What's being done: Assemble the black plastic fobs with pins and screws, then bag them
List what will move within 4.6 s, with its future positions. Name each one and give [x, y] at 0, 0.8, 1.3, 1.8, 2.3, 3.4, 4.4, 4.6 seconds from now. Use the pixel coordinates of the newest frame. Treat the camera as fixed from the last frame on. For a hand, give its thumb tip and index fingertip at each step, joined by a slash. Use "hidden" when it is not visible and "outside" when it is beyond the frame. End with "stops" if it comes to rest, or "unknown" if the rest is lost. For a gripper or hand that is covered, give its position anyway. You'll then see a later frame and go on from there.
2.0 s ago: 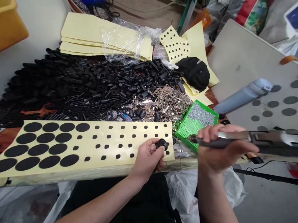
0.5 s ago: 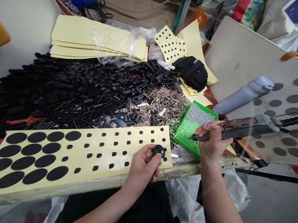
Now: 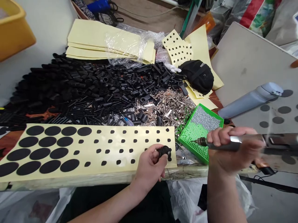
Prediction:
grey electric screwdriver: [251, 142] [222, 145] [220, 144] [217, 138] [218, 137] [201, 115] stops
black plastic fob: [163, 152] [163, 153] [163, 154] [162, 155] [161, 156] [142, 150] [126, 160] [127, 160]
left hand: [169, 155]/[166, 150] [169, 155]/[166, 150] [168, 155]/[166, 150] [167, 157]/[166, 151] [166, 158]/[166, 150] [149, 162]/[145, 141] [129, 170]/[128, 142] [130, 170]/[128, 142]
right hand: [260, 143]/[233, 138] [219, 152]/[198, 142] [211, 152]/[194, 142] [181, 140]/[183, 140] [181, 132]/[185, 137] [197, 177]/[195, 154] [127, 162]/[119, 150] [128, 163]/[120, 152]

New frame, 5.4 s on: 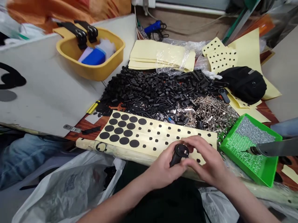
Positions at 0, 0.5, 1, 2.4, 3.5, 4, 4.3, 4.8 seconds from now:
black plastic fob: [179, 154] [176, 152] [174, 148] [171, 151] [123, 152] [80, 181] [114, 153] [122, 143]
left hand: [187, 164]/[186, 143] [184, 161]/[182, 134] [170, 152]/[178, 138] [167, 143]/[166, 141] [114, 141]/[115, 144] [77, 168]/[79, 167] [115, 138]/[119, 148] [120, 147]/[126, 134]
right hand: [183, 160]/[182, 141] [180, 159]/[183, 144] [181, 157]/[183, 145] [181, 145]/[179, 139] [166, 156]/[166, 149] [156, 166]/[156, 163] [163, 149]/[164, 150] [136, 145]/[140, 144]

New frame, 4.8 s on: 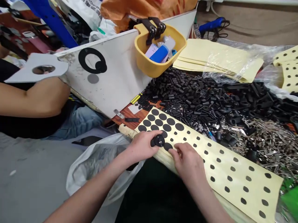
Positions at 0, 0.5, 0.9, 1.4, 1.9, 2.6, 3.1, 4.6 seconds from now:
black plastic fob: [158, 141] [158, 156] [158, 156] [163, 150] [159, 146] [189, 157] [205, 167] [205, 168]
round black sticker: [168, 147] [168, 146] [166, 147] hidden hidden [219, 162] [222, 174] [210, 168]
left hand: [156, 145]/[162, 133] [152, 155]/[168, 151] [152, 156]/[161, 156] [154, 151]/[169, 152] [151, 149]/[171, 151] [199, 168]/[194, 145] [210, 177]/[206, 154] [206, 176]/[203, 154]
right hand: [171, 149]/[174, 149] [172, 149]/[172, 151] [171, 152]/[170, 156] [170, 152]/[168, 154] [172, 156]/[166, 158] [229, 171]/[233, 163] [233, 179]/[237, 170] [222, 173]/[228, 165]

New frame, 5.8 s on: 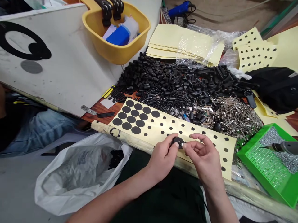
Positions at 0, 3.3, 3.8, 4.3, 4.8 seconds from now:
long yellow sticker sheet: [168, 132] [210, 142] [195, 138] [174, 134] [196, 142]
left hand: [176, 143]/[180, 138] [186, 166]/[190, 144] [174, 159]/[182, 146] [169, 158]/[178, 148] [174, 159]/[180, 149]
right hand: [184, 143]/[191, 137] [259, 125]/[255, 126] [187, 94]/[185, 93] [180, 95]/[181, 97] [178, 93]/[179, 91]

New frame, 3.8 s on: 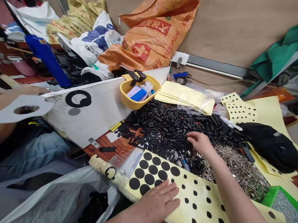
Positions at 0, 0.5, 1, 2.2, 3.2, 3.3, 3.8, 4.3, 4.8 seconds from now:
long yellow sticker sheet: [196, 198] [178, 190] [194, 204] [209, 217] stops
short black plastic sleeve: hidden hidden hidden hidden [157, 167] [156, 169] [153, 163] [175, 186] [172, 194]
thin black pin: hidden hidden hidden hidden hidden hidden [176, 152] [185, 181] [181, 196]
left hand: outside/[182, 205] outside/[178, 208] outside/[180, 211] [138, 142]/[141, 141] [158, 166]/[158, 164] [160, 172]/[158, 167] [156, 165]/[156, 161] [178, 190]/[178, 182] [177, 200]/[182, 193]
right hand: [187, 139]/[185, 137] [181, 138]/[182, 140] [179, 135]/[180, 133] unknown

